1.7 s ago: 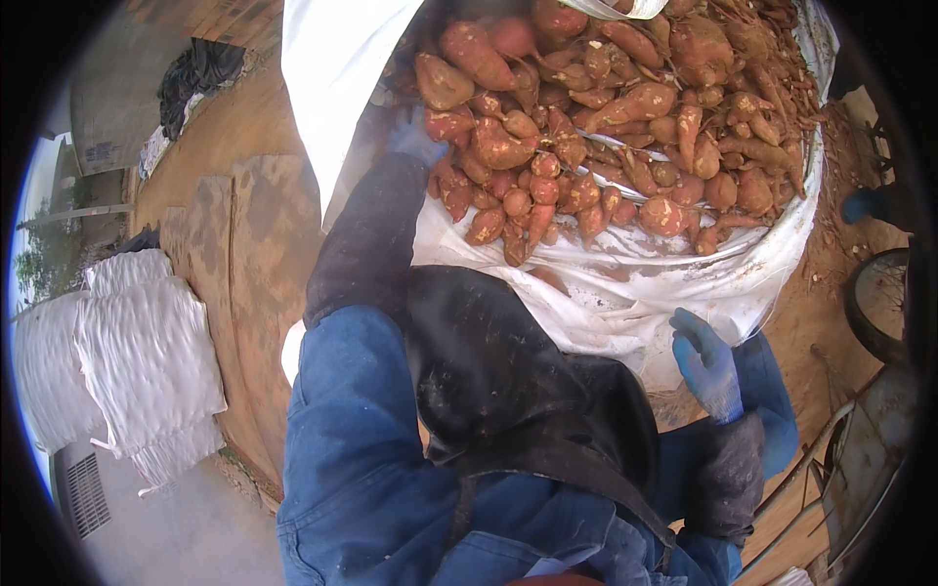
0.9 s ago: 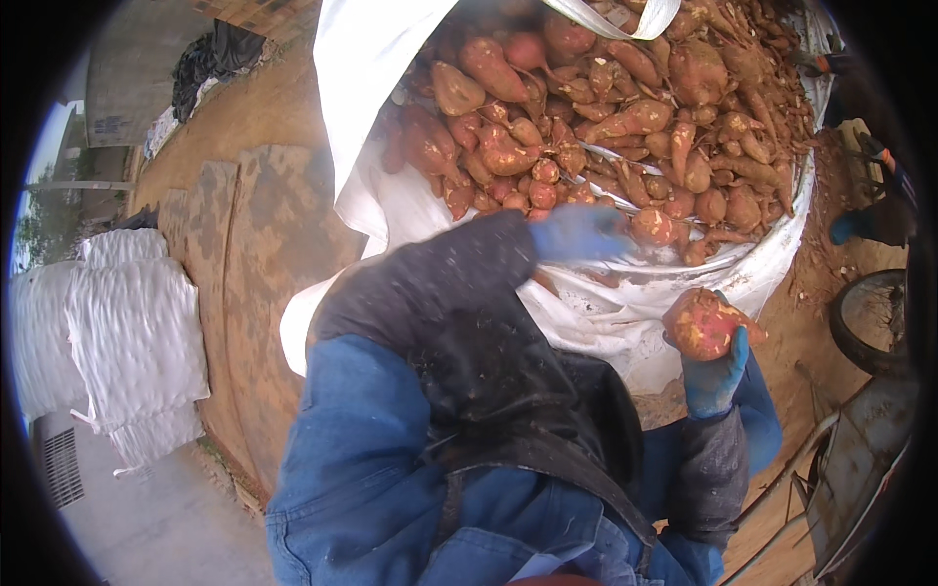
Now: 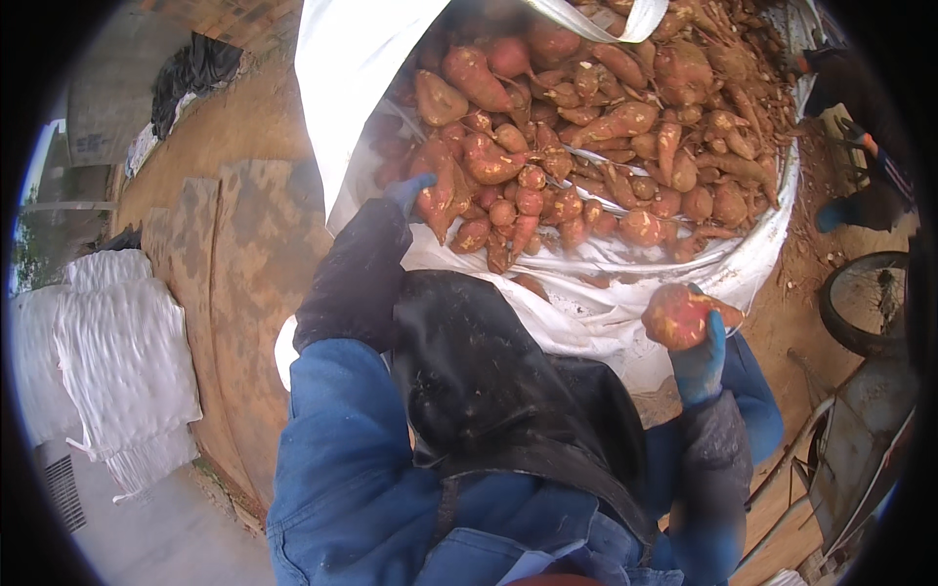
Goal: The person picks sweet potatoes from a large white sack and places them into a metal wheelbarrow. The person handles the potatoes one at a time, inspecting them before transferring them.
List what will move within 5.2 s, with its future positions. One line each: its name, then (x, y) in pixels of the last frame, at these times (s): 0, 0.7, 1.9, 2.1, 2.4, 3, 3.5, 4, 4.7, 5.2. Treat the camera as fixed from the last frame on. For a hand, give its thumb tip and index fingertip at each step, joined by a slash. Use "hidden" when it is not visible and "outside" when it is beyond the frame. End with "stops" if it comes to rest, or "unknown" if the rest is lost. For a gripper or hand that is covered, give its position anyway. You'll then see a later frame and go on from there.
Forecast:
large lumpy sweet potato: (437, 179) (636, 359) hidden hidden hidden hidden hidden hidden hidden hidden
tan pear-shaped sweet potato: (438, 98) (438, 98) (438, 98) (438, 98) (438, 98) (438, 94) (560, 161) (695, 316) (694, 291) hidden
oblong red sweet potato: (475, 78) (475, 78) (475, 78) (475, 78) (475, 78) (475, 78) (475, 78) (474, 84) (574, 208) (597, 328)
left hand: (435, 180)/(428, 181) (592, 304)/(605, 298) (688, 339)/(684, 326) (623, 280)/(625, 288) (579, 288)/(579, 284) (452, 100)/(435, 101) (551, 175)/(551, 165) (499, 97)/(474, 94) (562, 171)/(596, 189) (601, 320)/(614, 316)

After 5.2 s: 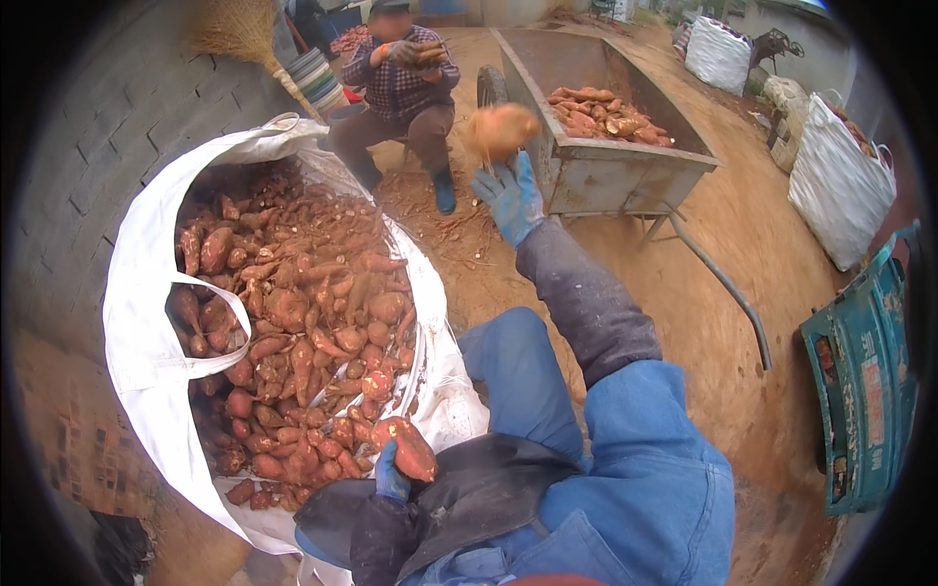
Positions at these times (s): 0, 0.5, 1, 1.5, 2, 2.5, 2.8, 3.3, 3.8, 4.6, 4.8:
tan pear-shaped sweet potato: (501, 130) (615, 101) hidden hidden hidden hidden hidden hidden hidden hidden hidden
oblong red sweet potato: (405, 447) (417, 417) (557, 81) hidden hidden hidden hidden hidden hidden hidden hidden
large lobed sweet potato with long tapered tail: (290, 454) (290, 454) (290, 454) (290, 454) (319, 440) (327, 429) (325, 387) (391, 403) (452, 328) hidden hidden
left hand: (388, 443)/(402, 432) (396, 428)/(389, 417) (393, 444)/(401, 447) (338, 443)/(331, 450) (336, 440)/(307, 442) (322, 426)/(307, 434) (307, 390)/(311, 385) (353, 397)/(363, 393) (422, 286)/(427, 290) (421, 479)/(409, 479) (431, 464)/(422, 468)
right hand: (499, 175)/(475, 176) (415, 410)/(402, 411) (548, 127)/(527, 126) (387, 383)/(383, 382) (397, 403)/(394, 395) (393, 404)/(390, 395) (377, 365)/(374, 342) (388, 387)/(372, 388) (475, 281)/(453, 286) (418, 309)/(411, 316) (394, 368)/(394, 366)

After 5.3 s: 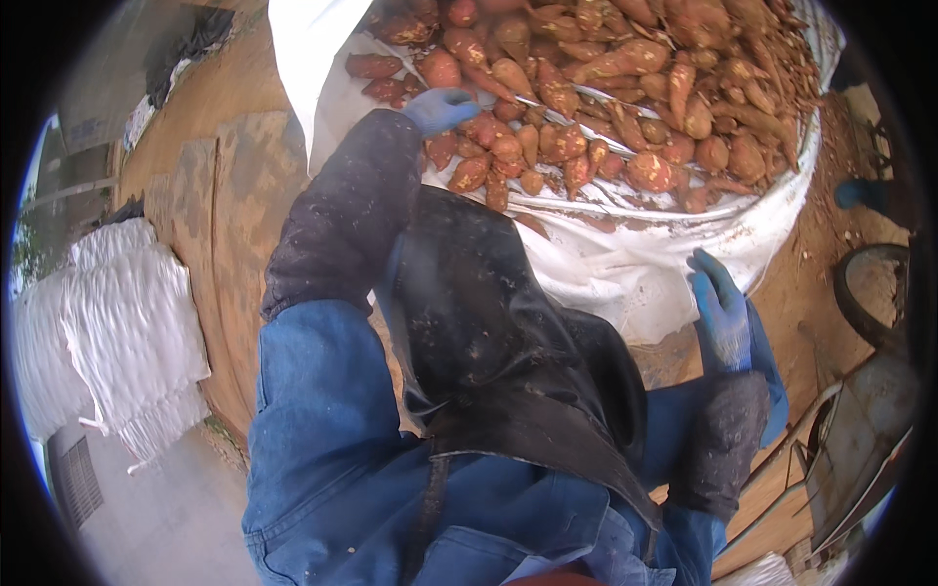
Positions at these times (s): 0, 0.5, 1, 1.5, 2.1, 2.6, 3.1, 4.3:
small scuffed tapered sweet potato: (396, 168) (396, 168) (432, 187) (621, 176) (645, 224) (645, 207) (646, 217) (671, 229)
left hand: (475, 119)/(468, 117) (442, 214)/(420, 201) (435, 189)/(420, 188) (623, 181)/(636, 144) (445, 147)/(429, 136) (444, 144)/(440, 143) (446, 149)/(428, 136) (444, 162)/(438, 148)
right hand: (700, 278)/(698, 255) (684, 279)/(683, 262) (669, 275)/(670, 258) (651, 251)/(674, 195) (676, 256)/(666, 236) (657, 252)/(659, 235) stops

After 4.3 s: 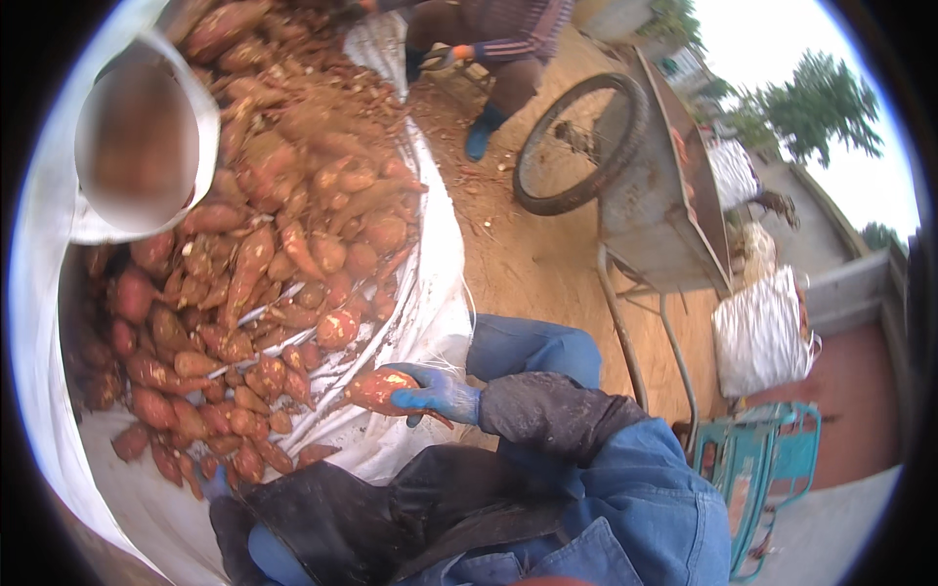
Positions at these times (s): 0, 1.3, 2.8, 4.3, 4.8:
small scuffed tapered sweet potato: (384, 391) (463, 408) hidden hidden hidden
left hand: (218, 464)/(205, 456) (471, 431)/(450, 385) (345, 414)/(336, 412) (388, 437)/(380, 439) (375, 435)/(359, 428)
right hand: (396, 397)/(385, 375) (482, 400)/(443, 384) (624, 245)/(604, 229) (441, 374)/(428, 355) (415, 404)/(400, 380)

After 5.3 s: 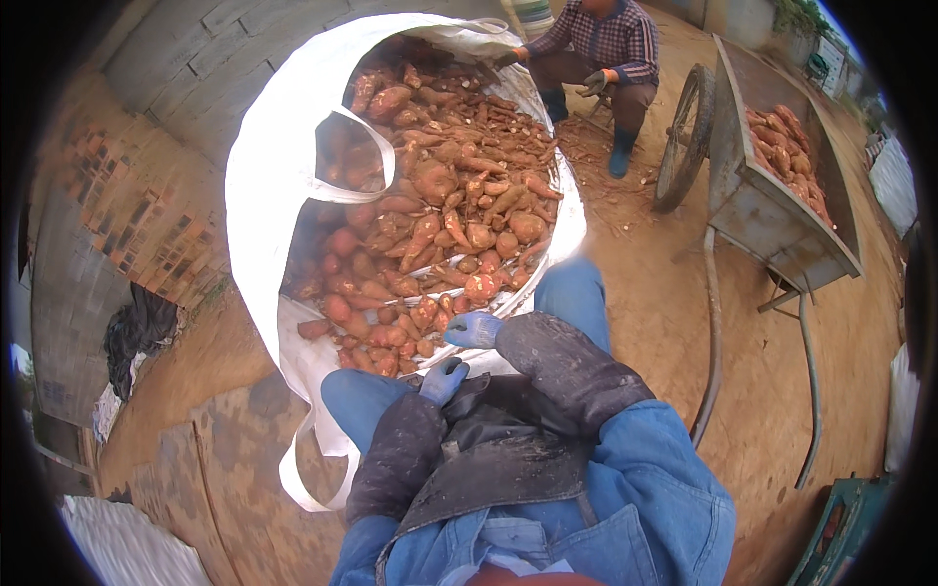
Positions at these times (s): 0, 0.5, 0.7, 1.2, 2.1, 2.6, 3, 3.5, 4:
left hand: (464, 367)/(460, 362) (468, 362)/(465, 358) (481, 357)/(478, 353) (482, 364)/(475, 358) (517, 377)/(500, 362) (504, 383)/(498, 376) (452, 331)/(448, 327) (503, 364)/(496, 359) (495, 367)/(482, 363)
right hand: (449, 341)/(448, 335) (460, 343)/(463, 337) (481, 338)/(482, 335) (564, 274)/(552, 270) (719, 330)/(712, 337) (723, 328)/(719, 336) (725, 329)/(718, 338) (729, 331)/(730, 336) unknown

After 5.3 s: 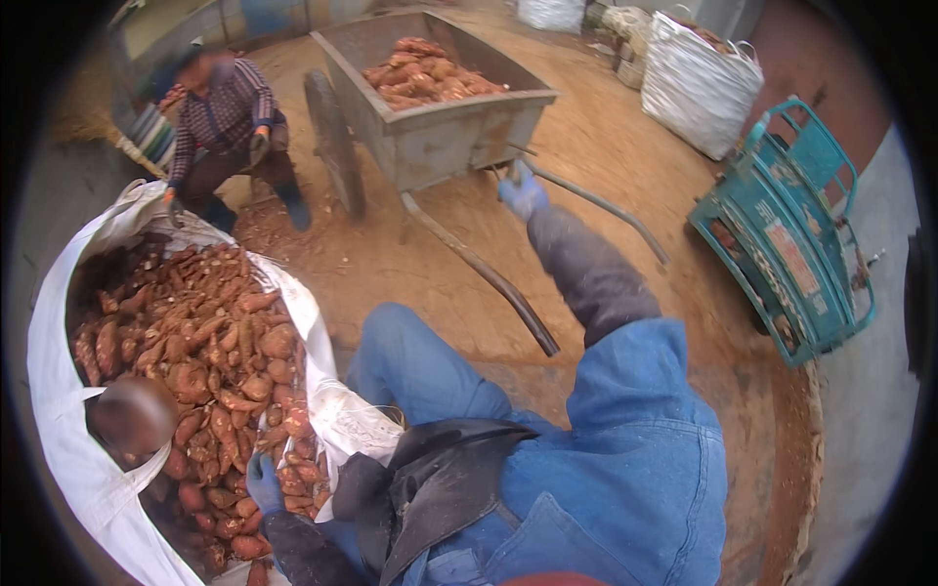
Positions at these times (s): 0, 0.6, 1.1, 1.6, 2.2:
left hand: (269, 455)/(272, 454) (306, 458)/(300, 449) (302, 437)/(293, 433) (310, 447)/(297, 441) (306, 445)/(294, 441)
right hand: (503, 183)/(523, 161) (549, 56)/(557, 45) (501, 268)/(502, 285) (515, 296)/(517, 308) (517, 298)/(518, 309)

